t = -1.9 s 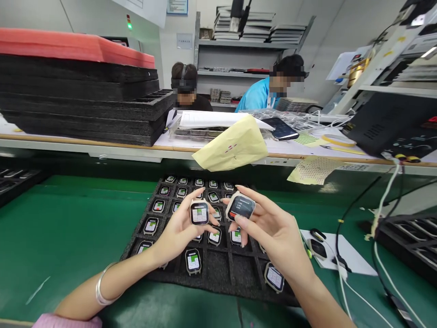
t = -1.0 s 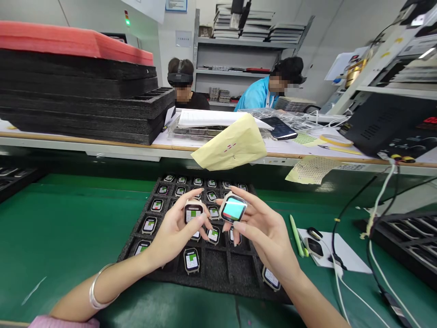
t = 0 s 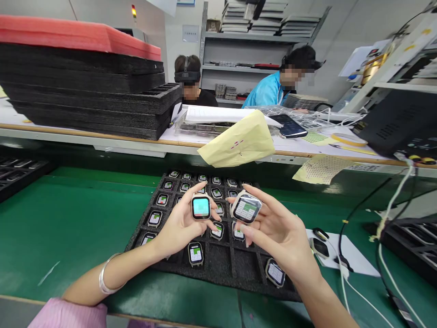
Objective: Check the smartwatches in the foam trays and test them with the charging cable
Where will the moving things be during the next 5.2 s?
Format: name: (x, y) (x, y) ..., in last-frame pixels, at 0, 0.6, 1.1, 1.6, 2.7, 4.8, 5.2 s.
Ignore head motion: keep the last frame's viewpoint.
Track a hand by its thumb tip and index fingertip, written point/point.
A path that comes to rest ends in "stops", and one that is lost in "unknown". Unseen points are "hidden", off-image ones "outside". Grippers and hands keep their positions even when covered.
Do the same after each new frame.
silver smartwatch: (201, 207) (211, 220) (217, 263) stops
silver smartwatch: (246, 208) (246, 250) (245, 269) stops
silver smartwatch: (275, 272) (275, 272) (285, 274) (280, 261) (276, 242) hidden (344, 243)
left hand: (215, 219)/(209, 183) (225, 236)/(216, 191) (222, 273)/(228, 255) (208, 269)/(209, 252) (206, 253)/(193, 247) (202, 246)/(198, 247) (201, 247)/(198, 248)
right hand: (242, 222)/(244, 184) (248, 259)/(241, 236) (278, 285)/(273, 269) (267, 272)/(265, 253) (247, 232)/(245, 227) unknown

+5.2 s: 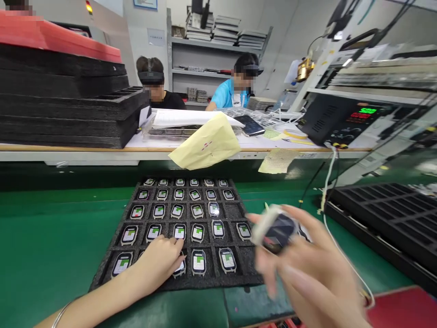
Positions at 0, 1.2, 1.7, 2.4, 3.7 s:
silver smartwatch: (276, 231) (226, 237) (227, 239) (224, 244) (260, 277)
black foam tray of smartwatches: (188, 226) (188, 226) (188, 226) (188, 226) (184, 239)
left hand: (182, 252)/(179, 253) (182, 251)/(178, 254) (182, 251)/(178, 254) (182, 252)/(179, 253) (121, 245)/(120, 228)
right hand: (278, 257)/(267, 212) (233, 248)/(228, 222) (230, 252)/(227, 225) (224, 258)/(223, 229) (259, 302)/(256, 264)

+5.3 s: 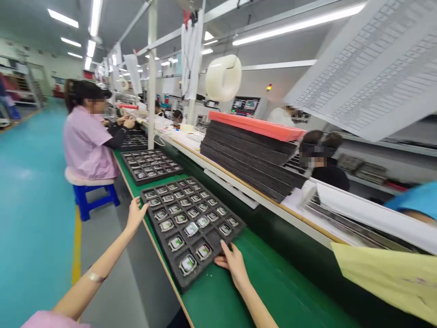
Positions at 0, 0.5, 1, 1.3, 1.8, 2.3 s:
black foam tray of smartwatches: (190, 223) (219, 226) hidden hidden hidden hidden
right hand: (220, 239)/(224, 240) (209, 288)/(214, 272) unknown

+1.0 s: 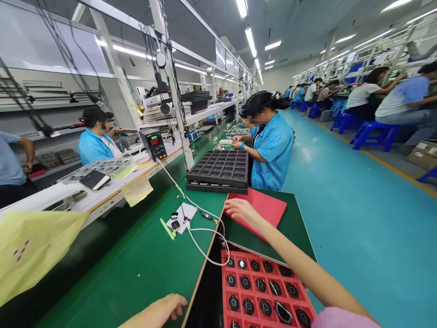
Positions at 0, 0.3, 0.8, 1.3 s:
empty black foam tray: (220, 167) (221, 167) (220, 164) (223, 147)
right hand: (226, 200)/(225, 202) (249, 179)/(247, 180) (242, 167)/(241, 169) (251, 149)/(249, 151)

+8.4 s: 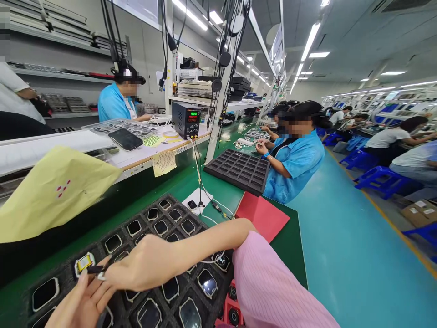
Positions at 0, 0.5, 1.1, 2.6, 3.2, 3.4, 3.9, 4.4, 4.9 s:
white charging cable with black dock: (198, 262) (105, 300) (126, 305) (120, 307) (128, 309) (144, 303) (131, 310) (113, 319) (112, 324)
silver smartwatch: (45, 293) (45, 293) (45, 293) (45, 293) (44, 288) (52, 291) (75, 297) (52, 309) (55, 317)
silver smartwatch: (85, 264) (85, 264) (85, 264) (72, 258) hidden hidden hidden hidden hidden
left hand: (92, 265)/(107, 257) (24, 314)/(43, 294) (43, 301)/(74, 288) (50, 311)/(67, 296) (54, 314)/(66, 300) (59, 312)/(75, 298) (71, 321)/(75, 292) (53, 312)/(64, 292) (53, 317)/(67, 292)
right hand: (114, 274)/(121, 272) (81, 256)/(94, 250) (85, 243)/(83, 239) (77, 265)/(67, 255) (39, 305)/(42, 291) (35, 315)/(47, 291) (58, 327)/(46, 307) (52, 323)/(23, 322) outside/(33, 322)

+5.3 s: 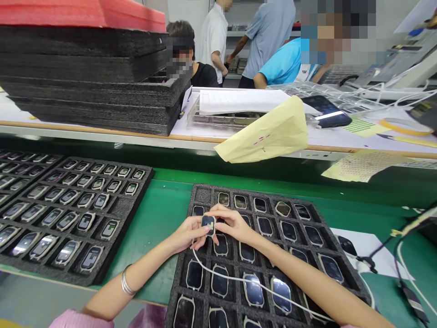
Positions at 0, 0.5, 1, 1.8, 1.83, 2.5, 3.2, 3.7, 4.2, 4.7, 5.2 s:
white charging cable with black dock: (239, 280) (240, 280) (240, 277) (248, 286) (249, 288) (256, 284) (255, 289) (253, 289) (255, 291) (254, 299) (253, 293)
silver smartwatch: (208, 224) (209, 222) (208, 217) (207, 196) stops
silver smartwatch: hidden hidden hidden (225, 199) (224, 199) (242, 197) (221, 217) (223, 219) (224, 222) (224, 232) (224, 225)
left hand: (212, 226)/(215, 227) (213, 228)/(216, 222) (215, 224)/(214, 218) (221, 230)/(218, 223) (223, 230)/(220, 222) (232, 226)/(231, 219) (232, 224)/(230, 218) (230, 222)/(229, 224) (232, 227)/(230, 229) (227, 235)/(230, 242) (230, 232)/(232, 230)
right hand: (213, 227)/(205, 215) (213, 233)/(204, 217) (210, 227)/(203, 211) (225, 206)/(223, 197) (225, 206)/(223, 197) (238, 206)/(235, 193) (224, 225)/(217, 211) (221, 206)/(215, 201) (206, 201)/(203, 191) (232, 230)/(216, 220) (230, 232)/(218, 216)

